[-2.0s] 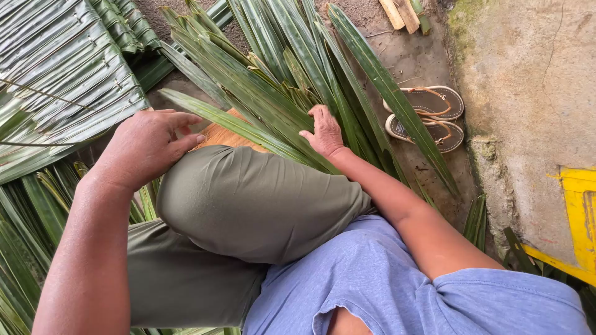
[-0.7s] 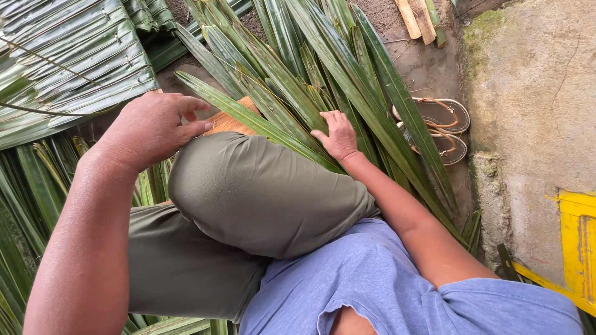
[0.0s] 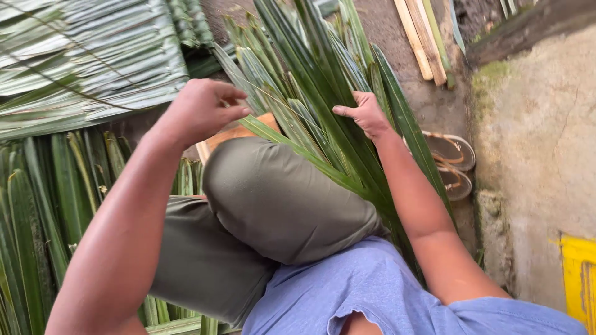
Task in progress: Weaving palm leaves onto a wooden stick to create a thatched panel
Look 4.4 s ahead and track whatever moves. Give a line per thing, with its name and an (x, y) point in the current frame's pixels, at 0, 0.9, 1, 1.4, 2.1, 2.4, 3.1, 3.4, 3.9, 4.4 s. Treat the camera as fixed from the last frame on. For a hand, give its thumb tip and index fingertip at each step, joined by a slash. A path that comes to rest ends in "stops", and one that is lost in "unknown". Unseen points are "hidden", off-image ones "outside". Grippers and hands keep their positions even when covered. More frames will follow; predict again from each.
long green palm leaf: (335, 98) (400, 126) (403, 121) (423, 140) (423, 140) (423, 140) (423, 140) (423, 140) (423, 140) hidden
long green palm leaf: hidden hidden (344, 137) (351, 138) (300, 71) (269, 78) (452, 122) (433, 142) (388, 140) hidden
broad green palm leaves: hidden hidden hidden hidden hidden hidden hidden hidden (346, 133) (356, 123)
left hand: (243, 116)/(246, 101) (226, 82)/(230, 67) (228, 81)/(232, 66) (229, 87)/(232, 72) (270, 101)/(270, 77) (229, 48)/(233, 34) (211, 48)/(218, 36) (221, 61)/(227, 49) (229, 72)/(236, 62) (234, 80)/(242, 70)
right hand: (330, 108)/(338, 102) (392, 115)/(399, 105) (393, 122)/(403, 109) (347, 151)/(361, 145) (278, 5)/(278, 5) (264, 13)/(259, 30) (423, 91)/(436, 84) (419, 126)/(423, 120) (337, 159)/(346, 149) (355, 123)/(356, 115)

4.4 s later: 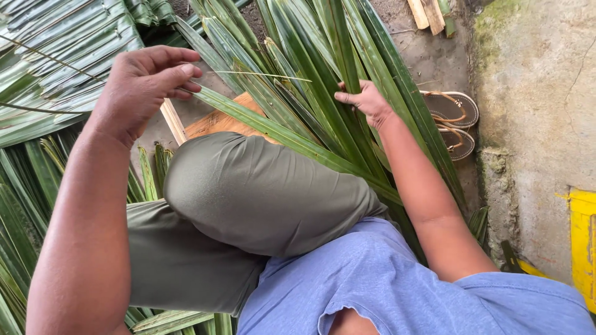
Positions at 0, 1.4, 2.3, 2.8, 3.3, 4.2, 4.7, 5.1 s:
broad green palm leaves: (340, 98) (270, 87) (242, 88) (351, 90) (485, 65) (408, 117) stops
narrow green palm leaf: hidden hidden hidden hidden hidden (374, 108) (378, 84) (388, 81)
left hand: (190, 70)/(198, 57) (223, 54)/(220, 59) (221, 64)/(215, 62) (212, 40)/(207, 15) (219, 64)/(227, 51) (212, 71)/(218, 55) stops
right hand: (338, 97)/(339, 89) (290, 47)/(296, 50) (273, 125)/(285, 117) (320, 76)/(325, 53) (445, 29)/(459, 28) (344, 121)/(353, 108) (368, 75)/(372, 64) (387, 37)/(377, 37)

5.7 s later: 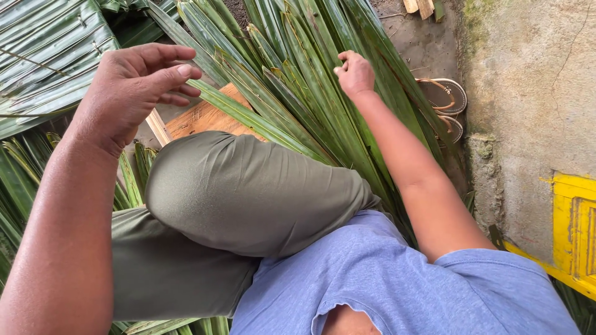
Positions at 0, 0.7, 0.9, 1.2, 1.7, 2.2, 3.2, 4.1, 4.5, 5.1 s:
green palm leaves: hidden hidden (316, 97) (316, 97) (315, 103) (255, 80) (321, 107) (359, 82) (355, 84) (355, 84)
left hand: (186, 70)/(192, 54) (188, 71)/(193, 55) (186, 70)/(190, 53) (187, 73)/(192, 56) (182, 72)/(189, 54) (229, 65)/(234, 56) (104, 29)/(111, 11) (141, 46)/(144, 32) (150, 51)/(153, 36) (150, 58)/(156, 40)
right hand: (341, 70)/(340, 57) (327, 71)/(321, 70) (319, 111)/(327, 95) (314, 123)/(316, 109) (316, 100)/(316, 93) (244, 77)/(245, 54) (320, 125)/(322, 116) (368, 84)/(368, 71) (301, 93)/(295, 83) (291, 83)/(296, 53)

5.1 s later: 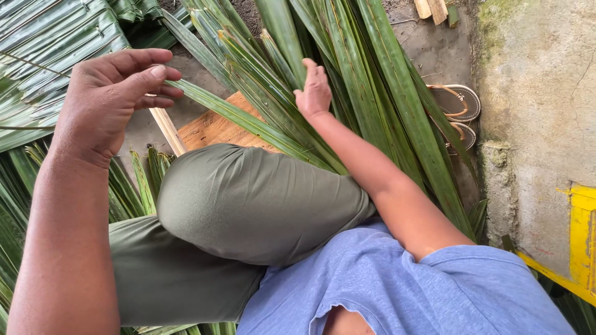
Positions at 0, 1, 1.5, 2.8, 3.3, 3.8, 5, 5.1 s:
pair of green palm leaves: (284, 47) (284, 47) (284, 47) (191, 106) (176, 110) (197, 97) (188, 189) (187, 189)
left hand: (160, 72)/(166, 54) (165, 71)/(170, 55) (161, 74)/(170, 57) (79, 84)/(92, 69) (125, 103)/(123, 88) (127, 94)/(114, 76) (197, 210)/(194, 197) (177, 196)/(182, 192)
right hand: (298, 90)/(304, 61) (280, 85)/(296, 43) (297, 66)/(317, 45) (257, 146)/(250, 118) (221, 135)/(207, 114) (282, 114)/(279, 103) (188, 195)/(185, 189) (189, 193)/(187, 188)

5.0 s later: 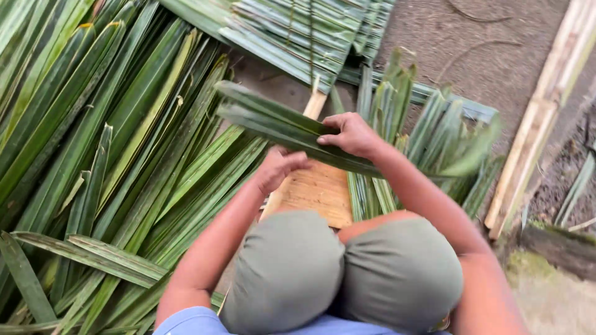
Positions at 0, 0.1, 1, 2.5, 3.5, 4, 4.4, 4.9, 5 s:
pair of green palm leaves: (321, 140) (303, 134) (305, 141) (313, 106) (317, 106) (326, 112) (323, 110) (298, 98) (296, 99)
wooden stick: (282, 181) (282, 181) (282, 181) (290, 175) stops
left hand: (309, 158)/(310, 147) (296, 131)/(295, 130) (296, 125)/(290, 121) (285, 88)/(278, 89) (323, 103)/(313, 102) (324, 103)/(311, 101) (321, 102)/(309, 102) (317, 100)/(307, 102) (312, 104)/(303, 106)
right hand: (321, 144)/(321, 138) (306, 140)/(307, 135) (304, 139)/(308, 130) (330, 115)/(333, 107) (331, 116)/(335, 108) (345, 109)/(348, 102) (333, 119)/(342, 117) (316, 106)/(321, 110) (317, 105)/(321, 108)

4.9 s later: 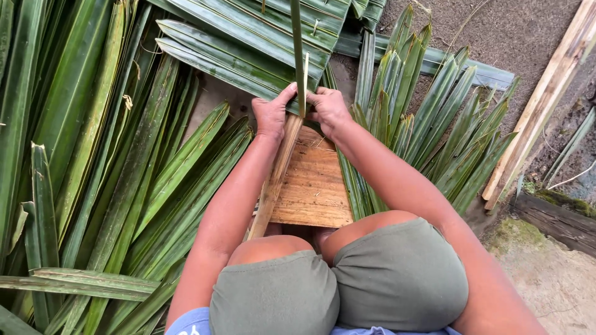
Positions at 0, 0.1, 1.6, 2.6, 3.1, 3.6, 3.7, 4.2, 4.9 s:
pair of green palm leaves: (275, 82) (273, 84) (242, 74) (242, 73) (242, 70) (245, 63) (244, 59) (231, 53) (243, 53)
left hand: (299, 85)/(286, 86) (293, 91)/(281, 92) (288, 69)/(284, 88) (293, 75)/(279, 74) (293, 70)/(272, 69) (295, 63)/(285, 96) (298, 55)/(286, 94) (293, 66)/(280, 74) (305, 67)/(295, 81)
right hand: (296, 90)/(302, 93) (297, 88)/(302, 91) (312, 100)/(304, 98) (314, 91)/(310, 77) (318, 90)/(315, 81) (320, 87)/(313, 89) (321, 87)/(313, 90) (318, 81)/(310, 86) (323, 77)/(313, 84)

